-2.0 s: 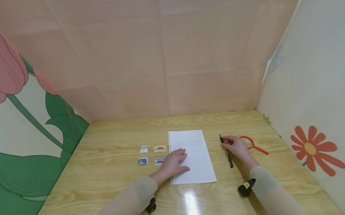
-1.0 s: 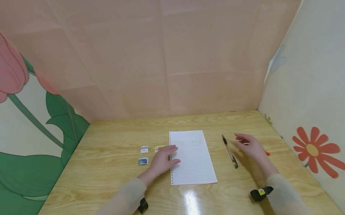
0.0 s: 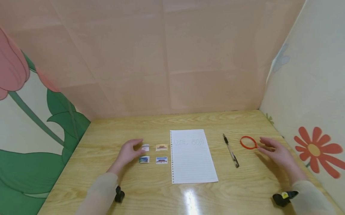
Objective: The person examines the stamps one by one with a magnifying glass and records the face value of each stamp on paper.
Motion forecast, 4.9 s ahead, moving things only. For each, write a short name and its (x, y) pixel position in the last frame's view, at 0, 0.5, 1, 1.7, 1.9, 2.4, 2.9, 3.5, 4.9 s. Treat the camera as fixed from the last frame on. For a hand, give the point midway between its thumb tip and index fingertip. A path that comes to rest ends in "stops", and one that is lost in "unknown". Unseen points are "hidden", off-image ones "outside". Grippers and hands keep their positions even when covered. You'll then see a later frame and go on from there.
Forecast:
red magnifying glass: (256, 146) (256, 146) (256, 146) (256, 146) (256, 147) (238, 140) (197, 142) (165, 144) (153, 147)
right hand: (265, 143) (264, 146) (264, 147) (265, 148) (266, 148) (248, 142) (206, 144) (174, 145) (162, 147)

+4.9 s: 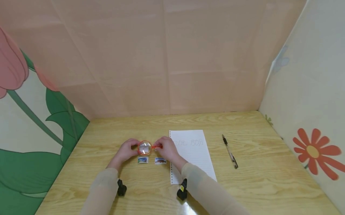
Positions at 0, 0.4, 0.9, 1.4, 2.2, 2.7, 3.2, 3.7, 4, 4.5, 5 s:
red magnifying glass: (153, 147) (152, 147) (157, 147) (191, 141) (242, 139) (252, 142) (254, 145) stops
right hand: (161, 148) (161, 148) (166, 147) (201, 142) (251, 141) (260, 144) (263, 146) (249, 141) (238, 141) (232, 142) (231, 144)

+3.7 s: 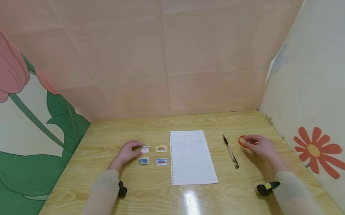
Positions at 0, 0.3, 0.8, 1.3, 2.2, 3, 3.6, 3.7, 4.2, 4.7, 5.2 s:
black pen: (231, 151) (231, 151) (231, 151) (230, 151) (231, 151) (222, 150) (213, 147) (212, 144) (198, 143) (193, 147) (191, 148)
right hand: (250, 141) (238, 141) (232, 142) (232, 144) (233, 144) (223, 142) (212, 141) (209, 141) (195, 145) (189, 150) (188, 152)

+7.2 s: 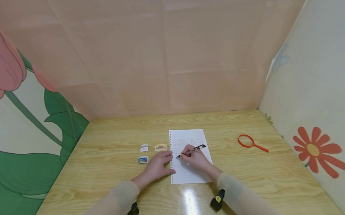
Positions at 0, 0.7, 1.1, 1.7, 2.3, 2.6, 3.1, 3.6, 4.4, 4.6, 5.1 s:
black pen: (191, 151) (190, 149) (193, 147) (193, 146) (195, 150) (197, 147) (195, 144) (195, 145) (199, 145) stops
right hand: (188, 156) (188, 152) (190, 151) (191, 150) (192, 154) (194, 152) (192, 148) (192, 149) (197, 148) stops

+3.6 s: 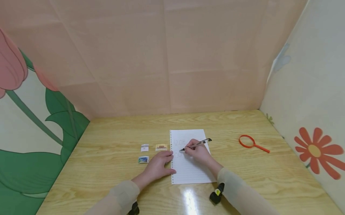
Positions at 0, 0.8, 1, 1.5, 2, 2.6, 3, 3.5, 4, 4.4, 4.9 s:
black pen: (195, 145) (200, 145) (198, 145) (199, 144) (203, 146) (199, 147) (202, 148) (201, 147) (199, 149) (199, 150) (211, 148)
right hand: (192, 149) (197, 148) (196, 149) (198, 148) (200, 150) (197, 151) (200, 152) (198, 151) (197, 153) (195, 155) (205, 149)

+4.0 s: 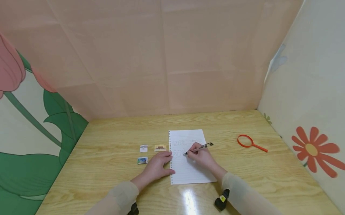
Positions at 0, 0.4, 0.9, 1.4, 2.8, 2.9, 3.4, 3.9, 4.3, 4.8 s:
black pen: (198, 149) (197, 150) (209, 148) (226, 147) (225, 152) (226, 150) (224, 148) stops
right hand: (196, 153) (194, 155) (203, 149) (219, 146) (230, 140) (231, 139) (228, 139) (226, 141) (227, 142) (237, 139)

